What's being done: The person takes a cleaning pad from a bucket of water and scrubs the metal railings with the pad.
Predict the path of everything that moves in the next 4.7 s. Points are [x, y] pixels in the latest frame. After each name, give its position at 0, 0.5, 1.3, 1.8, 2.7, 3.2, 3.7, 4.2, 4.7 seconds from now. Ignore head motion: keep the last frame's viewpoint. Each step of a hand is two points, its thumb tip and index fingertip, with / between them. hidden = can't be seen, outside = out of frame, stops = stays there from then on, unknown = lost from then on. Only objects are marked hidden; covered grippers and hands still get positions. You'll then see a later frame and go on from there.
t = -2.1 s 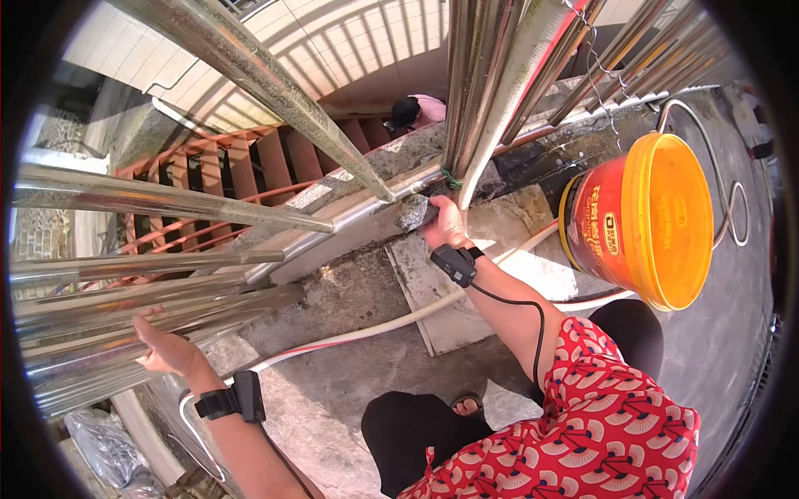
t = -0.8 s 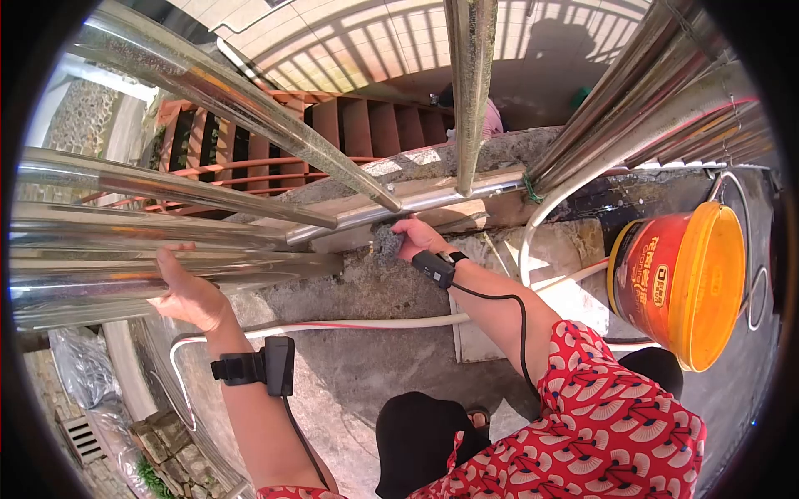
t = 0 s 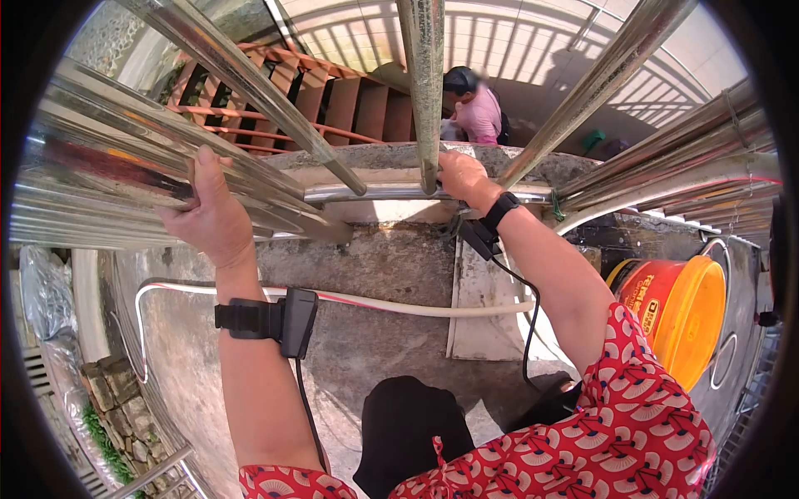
grey scouring pad with rag: [442, 172] hidden hidden [554, 149] [527, 131] [509, 189] [662, 109] hidden [606, 109]
left hand: [203, 147]/[190, 145] [208, 145]/[186, 145] [204, 145]/[179, 146] [210, 144]/[184, 146] [204, 144]/[179, 146] [203, 148]/[178, 143] [211, 149]/[171, 148] [218, 162]/[183, 156] [225, 150]/[187, 140]
right hand: [440, 171]/[432, 155] [461, 177]/[461, 174] [488, 202]/[485, 184] [578, 115]/[573, 102] [526, 168]/[505, 143] [490, 208]/[479, 188] [612, 108]/[599, 66] unknown

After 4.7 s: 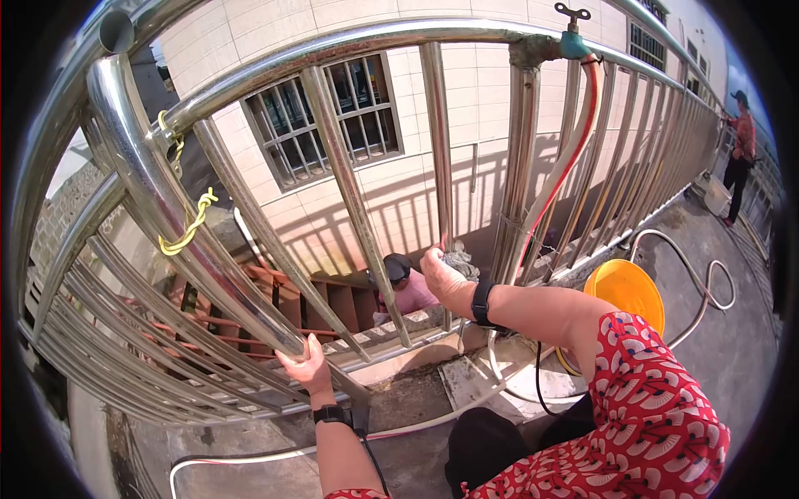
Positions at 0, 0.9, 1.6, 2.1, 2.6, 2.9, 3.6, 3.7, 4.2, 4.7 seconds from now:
grey scouring pad with rag: [457, 262] [462, 69] [452, 253] [448, 311] [446, 79] [452, 82] [447, 228] [445, 231] [457, 93] [482, 57]
left hand: [310, 333]/[280, 331] [259, 289]/[215, 292] [249, 272]/[223, 283] [249, 273]/[228, 276] [248, 278]/[215, 282] [248, 278]/[212, 285] [234, 294]/[212, 305] [241, 292]/[218, 300] [256, 300]/[240, 317] outside
right hand: [439, 275]/[438, 259] [465, 76]/[472, 58] [442, 266]/[456, 232] [445, 321]/[444, 299] [439, 94]/[448, 61] [444, 100]/[452, 62] [445, 245]/[442, 211] [442, 247]/[439, 214] [450, 98]/[440, 82] [489, 51]/[472, 48]

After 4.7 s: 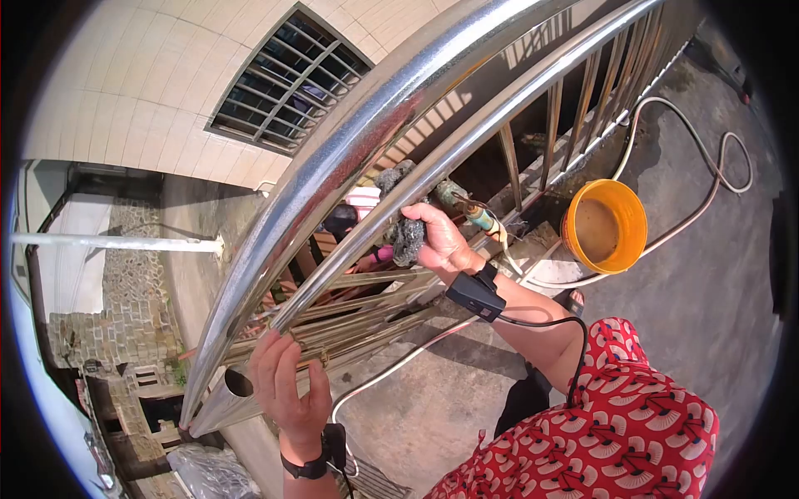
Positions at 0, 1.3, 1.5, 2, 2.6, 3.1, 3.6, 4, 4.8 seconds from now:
grey scouring pad with rag: [404, 225] [399, 230] [411, 215] [388, 197] [411, 213] [411, 196] [443, 173] [438, 187] [387, 229]
left hand: [317, 353]/[294, 330] [273, 291]/[259, 240] [272, 291]/[255, 238] [267, 292]/[256, 239] [275, 291]/[261, 241] [277, 290]/[258, 238] [275, 288]/[258, 235] stops
right hand: [407, 208]/[393, 200] [374, 240]/[419, 206] [416, 209]/[409, 192] [418, 200]/[398, 182] [363, 232]/[424, 209] [365, 229]/[382, 192] [389, 180]/[397, 158] [371, 203]/[376, 193] [330, 253]/[338, 239]

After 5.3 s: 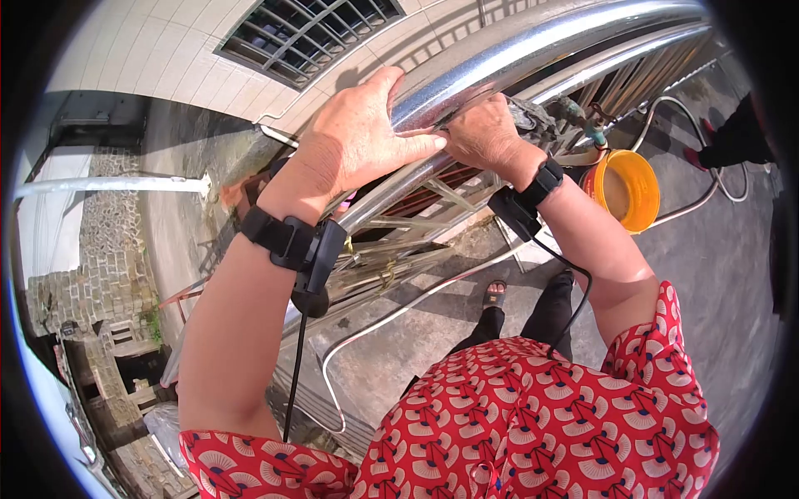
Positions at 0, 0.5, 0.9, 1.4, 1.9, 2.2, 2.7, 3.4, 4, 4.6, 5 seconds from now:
grey scouring pad with rag: [524, 120] [395, 190] [380, 180] [462, 123] hidden hidden hidden [440, 123] [441, 128] [439, 123] [440, 120]
stainless steel barred gate: [343, 287] [343, 287] [343, 287] [343, 287] [266, 357] [271, 359] [271, 387] [289, 394] [315, 431] [338, 448] [335, 452]
left hand: [431, 142]/[394, 74] [363, 233]/[306, 116] [360, 350]/[360, 346] [394, 261]/[407, 261] [394, 295]/[395, 299] [399, 296]/[394, 289] [411, 338]/[409, 324] [403, 332]/[400, 321] [420, 392]/[417, 382] [429, 469]/[422, 464] [434, 484]/[434, 480]
right hand: [437, 133]/[454, 124] [319, 226]/[312, 202] [383, 186]/[384, 172] [457, 130]/[461, 122] [459, 123]/[462, 108] [470, 114]/[468, 97] [452, 121]/[461, 114] [434, 123]/[441, 108] stops

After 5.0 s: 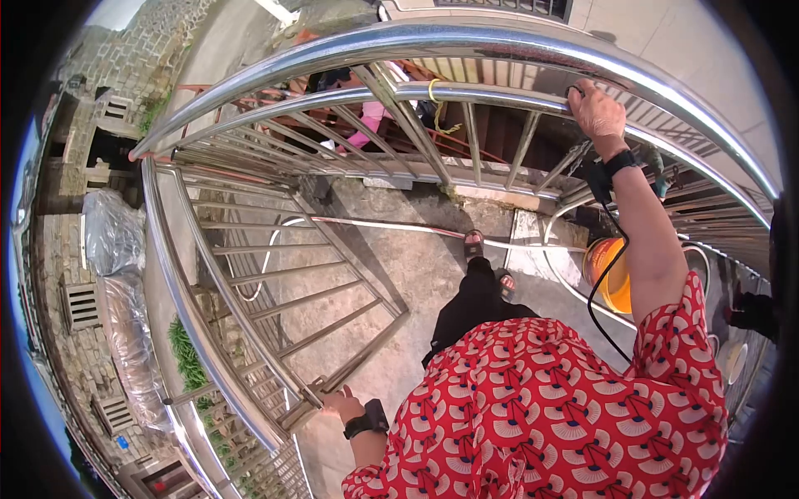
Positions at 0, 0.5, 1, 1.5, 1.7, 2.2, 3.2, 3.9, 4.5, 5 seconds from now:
grey scouring pad with rag: [577, 92] [604, 123] [472, 100] [608, 109] [621, 119] [470, 80] [581, 129] [538, 127] stops
stainless steel barred gate: [275, 287] [255, 267] [345, 195] stops
left hand: [324, 391]/[325, 388] [319, 394]/[321, 392] [305, 325]/[311, 326] [283, 96]/[280, 78] [323, 14]/outside [396, 4]/[389, 16] [386, 13]/[375, 22] [385, 31]/[398, 11] [372, 26]/[372, 17] [367, 33]/[373, 15]
right hand: [572, 88]/[581, 83] [550, 84]/[557, 86] [418, 86]/[426, 78] [592, 107]/[594, 93] [592, 97]/[601, 94] [447, 94]/[454, 78] [560, 131]/[577, 135] [560, 108]/[546, 102] [548, 119]/[554, 112] [540, 118]/[546, 97]

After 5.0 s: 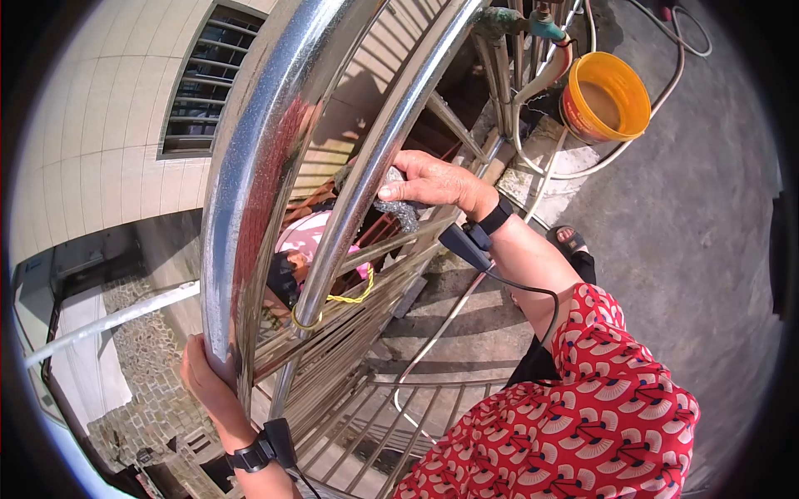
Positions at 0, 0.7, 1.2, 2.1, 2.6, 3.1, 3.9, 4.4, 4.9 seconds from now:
grey scouring pad with rag: [393, 197] [395, 181] [389, 187] [422, 182] [424, 185] [405, 181] [427, 192] [457, 191] [452, 195]
left hand: [221, 349]/[202, 338] [194, 339]/[207, 343] [188, 337]/[212, 344] [196, 350]/[186, 343] [203, 360]/[179, 345] [184, 348]/[196, 343] [354, 322]/[333, 329] [363, 291]/[361, 280] [364, 284]/[358, 283]
right hand: [381, 197]/[356, 163] [386, 195]/[398, 163] [370, 197]/[377, 159] [416, 197]/[421, 166] [420, 199]/[419, 174] [386, 205]/[383, 177] [431, 200]/[426, 180] [455, 195]/[452, 181] [446, 197]/[444, 182]

